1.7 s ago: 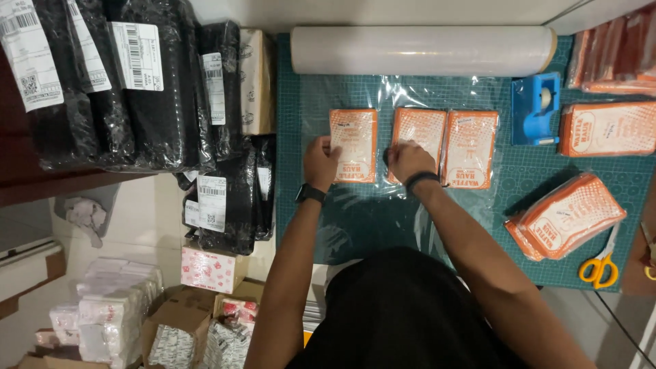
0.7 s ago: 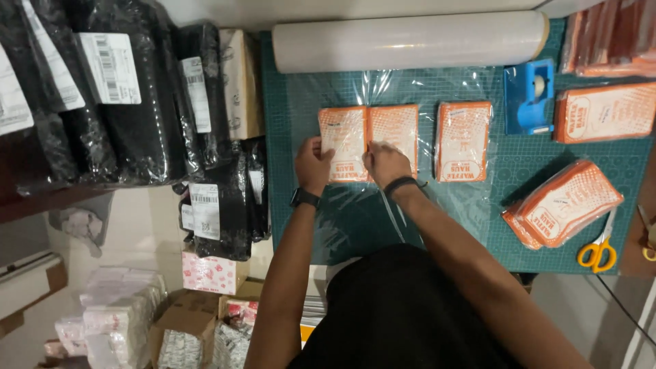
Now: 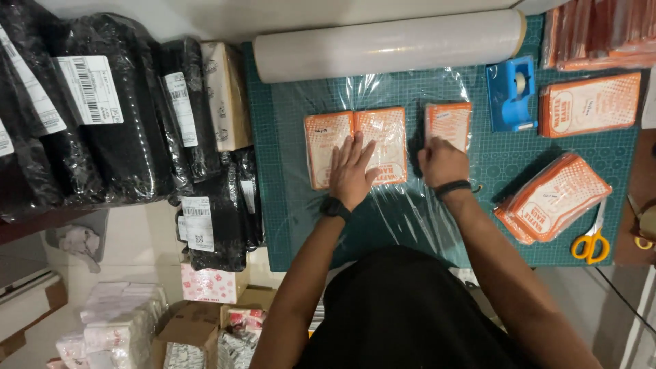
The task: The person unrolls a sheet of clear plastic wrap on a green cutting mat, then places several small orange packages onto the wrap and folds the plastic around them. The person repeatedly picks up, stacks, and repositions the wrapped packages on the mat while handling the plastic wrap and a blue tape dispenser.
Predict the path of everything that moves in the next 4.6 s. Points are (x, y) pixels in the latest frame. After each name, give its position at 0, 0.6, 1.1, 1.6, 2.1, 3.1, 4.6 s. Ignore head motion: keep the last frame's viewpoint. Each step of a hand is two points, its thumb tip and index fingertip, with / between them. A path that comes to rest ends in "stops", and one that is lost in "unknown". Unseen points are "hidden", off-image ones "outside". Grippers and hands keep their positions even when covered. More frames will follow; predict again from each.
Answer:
orange waffle package: (448, 135) (431, 140) (429, 140) (428, 143) (428, 143) (428, 143) hidden
orange waffle package: (560, 196) (560, 196) (560, 196) (557, 193) (564, 201) (574, 217) (381, 149)
left hand: (377, 168)/(373, 140) (378, 171)/(373, 142) (376, 171)/(370, 145) (342, 204)/(331, 182) (348, 228)/(336, 206) (410, 234)/(410, 213) (330, 171)/(309, 154)
right hand: (422, 151)/(430, 152) (404, 148)/(410, 150) (406, 157)/(414, 154) (544, 188)/(578, 214) (567, 214)/(575, 220) (573, 230)/(577, 234) (436, 166)/(446, 150)

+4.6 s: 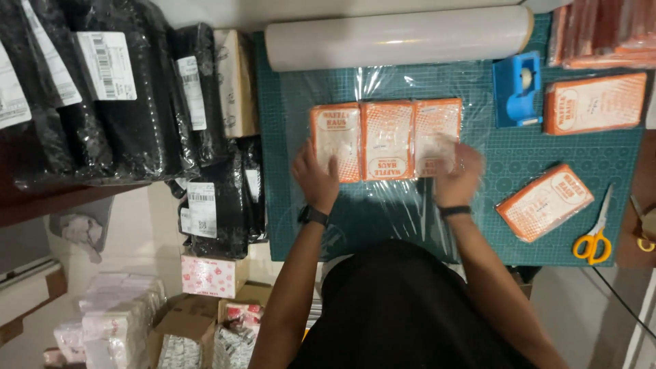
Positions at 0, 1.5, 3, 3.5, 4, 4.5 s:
bunch of orange waffle packages: hidden hidden outside outside (549, 131) (419, 247)
left hand: (336, 159)/(315, 141) (375, 184)/(379, 160) (325, 146)/(306, 131) (316, 152)/(290, 138) (307, 171)/(286, 156) (387, 236)/(381, 210)
right hand: (441, 157)/(452, 141) (522, 140)/(525, 142) (654, 76)/(625, 82) outside unknown

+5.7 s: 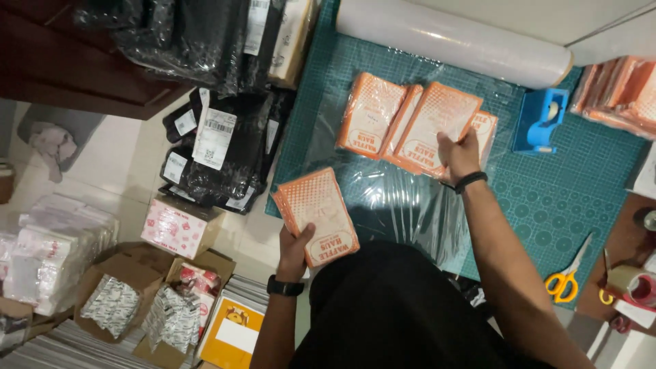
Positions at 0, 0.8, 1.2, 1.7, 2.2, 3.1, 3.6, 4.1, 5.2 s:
bunch of orange waffle packages: (317, 217) (323, 214) (314, 220) (310, 207) (294, 226) (262, 234) (247, 238) (245, 241) (390, 106)
orange waffle package: (438, 127) (466, 147) (470, 138) stops
orange waffle package: hidden hidden hidden (356, 185) (369, 107) (382, 96) (382, 96) (382, 96) hidden
left hand: (315, 221)/(304, 207) (321, 217)/(314, 207) (313, 224)/(304, 211) (321, 205)/(315, 198) (302, 223)/(292, 224) (264, 233)/(262, 235) (243, 240)/(249, 239) (240, 243)/(247, 239) (390, 108)/(373, 82)
right hand: (441, 132)/(456, 130) (457, 149)/(480, 134) (398, 173)/(389, 141) (365, 175)/(371, 163) (378, 118)/(402, 95) (358, 146)/(354, 124) (350, 151)/(337, 130) (355, 142)/(347, 132) (442, 269)/(457, 261)

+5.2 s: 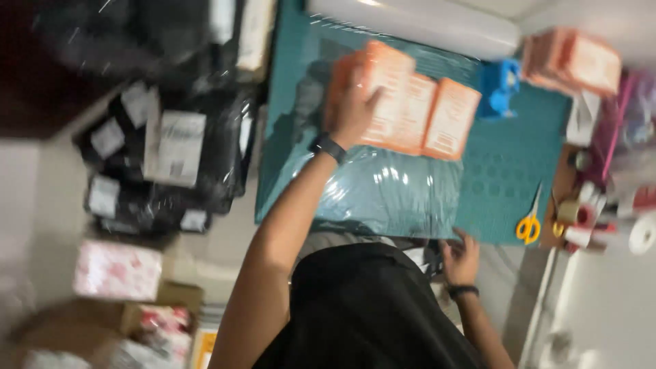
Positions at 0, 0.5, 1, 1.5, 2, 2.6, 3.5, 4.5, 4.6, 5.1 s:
bunch of orange waffle packages: (381, 92) (364, 96) (364, 101) (357, 97) (354, 97) (360, 95) (352, 92) (365, 101) stops
left hand: (380, 94)/(361, 70) (359, 95)/(344, 67) (320, 131)/(314, 122) (326, 142)/(321, 128) (350, 154)/(331, 128) (347, 143)/(331, 122) (351, 137)/(320, 112) (307, 189)/(288, 170) (303, 203)/(282, 188) (320, 275)/(292, 270)
right hand: (443, 242)/(454, 231) (432, 273)/(442, 268) (380, 171)/(389, 147) (353, 145)/(353, 104) (360, 140)/(358, 103) (353, 134)/(356, 103) (353, 137)/(355, 102) (454, 134)/(469, 118) (507, 124)/(513, 122) (602, 59)/(561, 64)

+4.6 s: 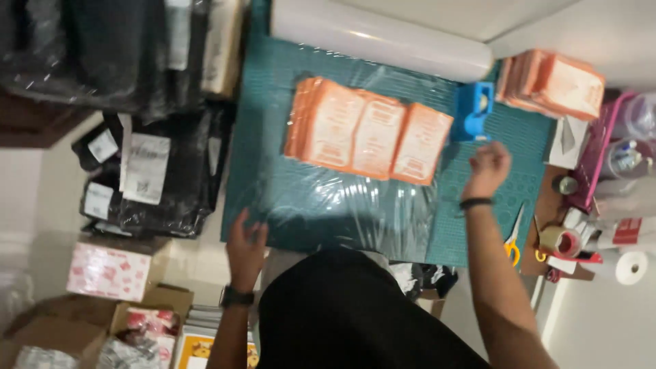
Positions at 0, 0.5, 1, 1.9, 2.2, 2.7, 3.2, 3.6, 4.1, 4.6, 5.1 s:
stack of orange waffle packages: (551, 85) (553, 81) (566, 76) (506, 231) (493, 226) (426, 225) stops
left hand: (266, 226)/(247, 210) (283, 298)/(257, 290) (281, 317)/(263, 312) (304, 175)/(292, 162) (298, 173)/(291, 159) (300, 175)/(291, 144) (318, 159)/(311, 147) (322, 161)/(314, 148) (311, 158)/(305, 146) (305, 160)/(301, 146) (303, 157)/(295, 138)
right hand: (481, 150)/(486, 148) (580, 87)/(544, 87) (576, 73)/(552, 71) (512, 239)/(503, 213) (500, 231)/(494, 218) (329, 186)/(339, 135) (322, 163)/(315, 135) (314, 156)/(311, 136) (316, 151)/(313, 134) stops

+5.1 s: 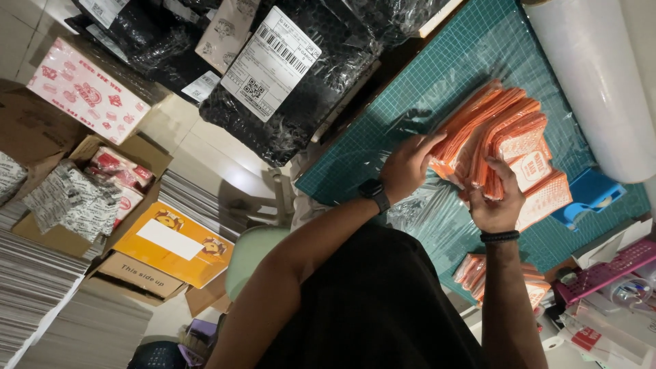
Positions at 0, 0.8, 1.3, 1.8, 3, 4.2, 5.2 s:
stack of orange waffle packages: (477, 278) (477, 278) (477, 278) (477, 278) (517, 294) (535, 316) (419, 298)
left hand: (431, 154)/(443, 133) (433, 153)/(453, 144) (445, 159)/(471, 159) (436, 164)/(456, 160) (469, 194)/(493, 187) (510, 314)/(525, 277) (406, 289)/(389, 249)
right hand: (474, 174)/(492, 158) (476, 176)/(491, 159) (451, 175)/(489, 150) (459, 210)/(502, 188) (517, 282)/(502, 279) (518, 300)/(515, 288) (470, 240)/(500, 231)

